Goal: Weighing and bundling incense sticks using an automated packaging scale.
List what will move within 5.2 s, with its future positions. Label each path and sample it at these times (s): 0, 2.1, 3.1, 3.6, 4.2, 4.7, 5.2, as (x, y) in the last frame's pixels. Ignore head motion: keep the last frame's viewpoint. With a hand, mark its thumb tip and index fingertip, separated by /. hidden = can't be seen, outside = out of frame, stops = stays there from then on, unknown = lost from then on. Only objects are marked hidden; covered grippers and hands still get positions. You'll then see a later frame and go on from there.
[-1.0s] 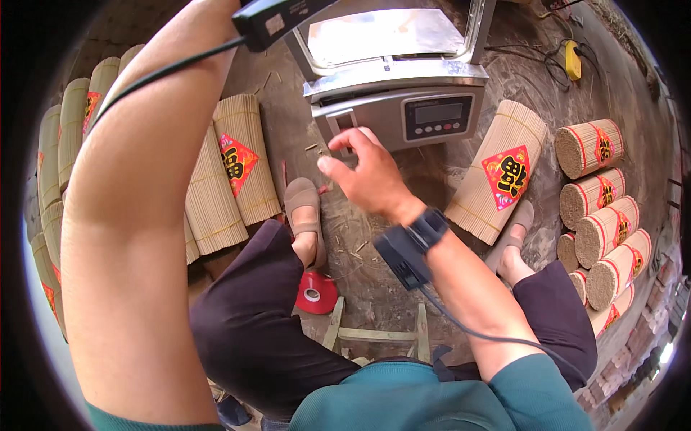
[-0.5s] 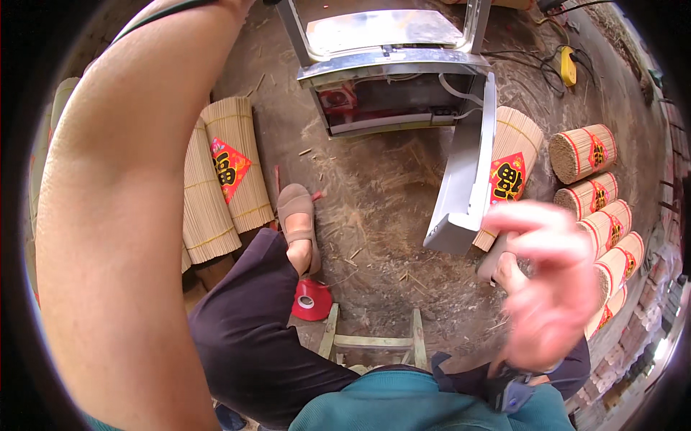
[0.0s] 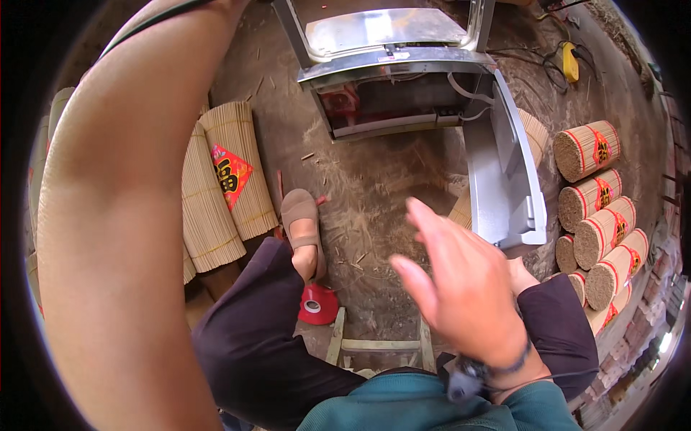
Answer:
grey metal bundling machine with arch and hinged front panel: (393, 65) hidden (394, 69) (403, 52) (401, 48) (398, 48) (395, 54)
right hand: (398, 263)/(417, 203) (347, 116)/(355, 123) (339, 102)/(344, 108) (337, 87)/(338, 91) (338, 83)/(337, 84) (340, 83)/(337, 80) outside

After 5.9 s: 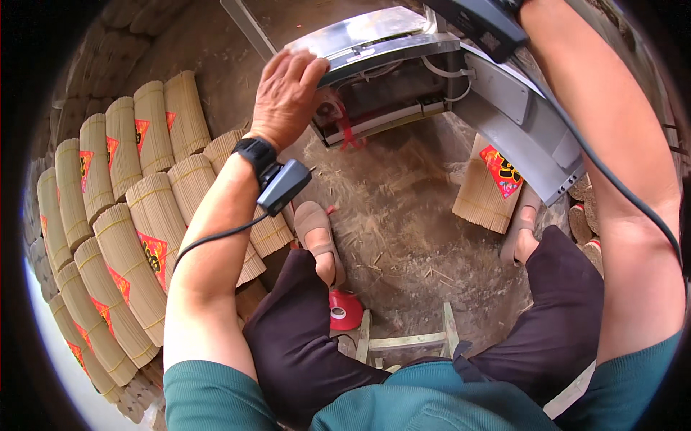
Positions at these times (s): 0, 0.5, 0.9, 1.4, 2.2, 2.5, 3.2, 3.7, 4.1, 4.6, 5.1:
grey metal bundling machine with arch and hinged front panel: (373, 65) (384, 73) (370, 78) (382, 87) (392, 91) (396, 98) (390, 90) (406, 84) (400, 84) (404, 86) (398, 103)
left hand: (320, 90)/(327, 69) outside outside outside (369, 15)/outside (360, 4)/outside (355, 8)/outside (352, 5)/outside (348, 3)/outside (359, 16)/(309, 4) (359, 21)/(314, 5)
right hand: outside outside outside (441, 53)/(428, 74) (476, 89)/(478, 85) (436, 188)/(436, 168) (467, 163)/(467, 163) (521, 126)/(522, 118) (499, 159)/(487, 139) (497, 168)/(482, 157) (454, 171)/(457, 171)

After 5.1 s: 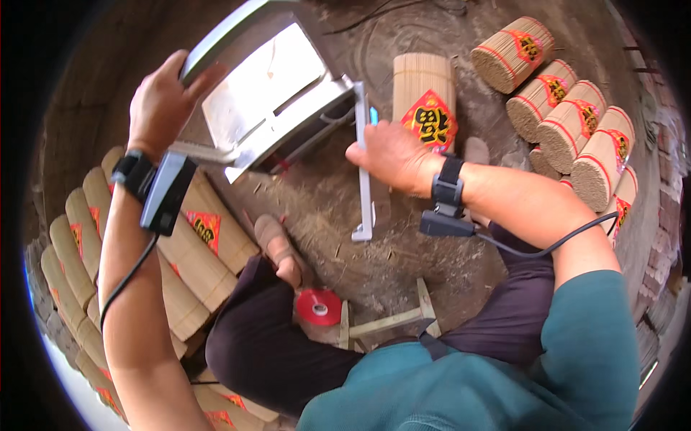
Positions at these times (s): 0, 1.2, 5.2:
grey metal bundling machine with arch and hinged front panel: (281, 116) (303, 117) hidden
left hand: (220, 69)/(190, 67) (221, 94)/(194, 89) (241, 294)/(242, 292)
right hand: (365, 154)/(371, 153) (370, 185)/(354, 172) unknown

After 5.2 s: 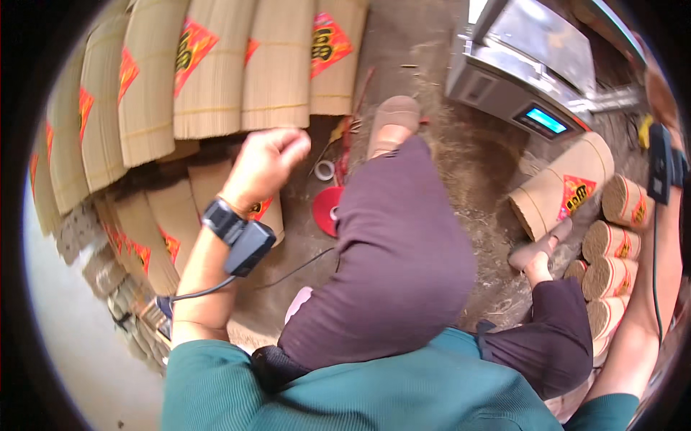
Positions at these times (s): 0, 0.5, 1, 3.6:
left hand: (308, 145)/(307, 143) (336, 185)/(331, 183) (339, 181)/(335, 179) unknown

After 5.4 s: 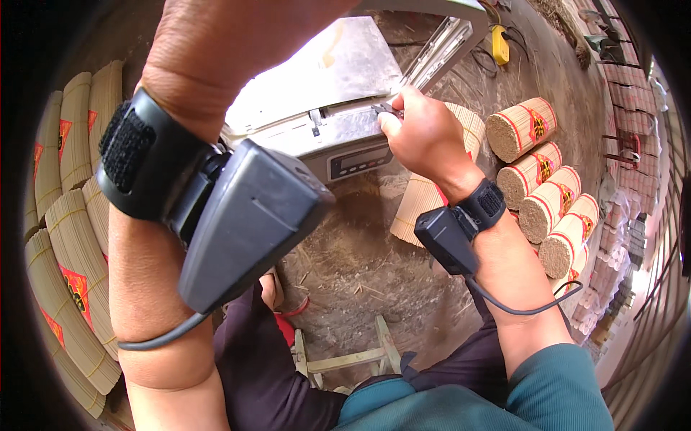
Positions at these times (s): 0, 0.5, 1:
small thread snips: (389, 110) (389, 109) (388, 192)
right hand: (387, 116)/(399, 108) (393, 114)/(399, 109) (390, 200)/(392, 181)

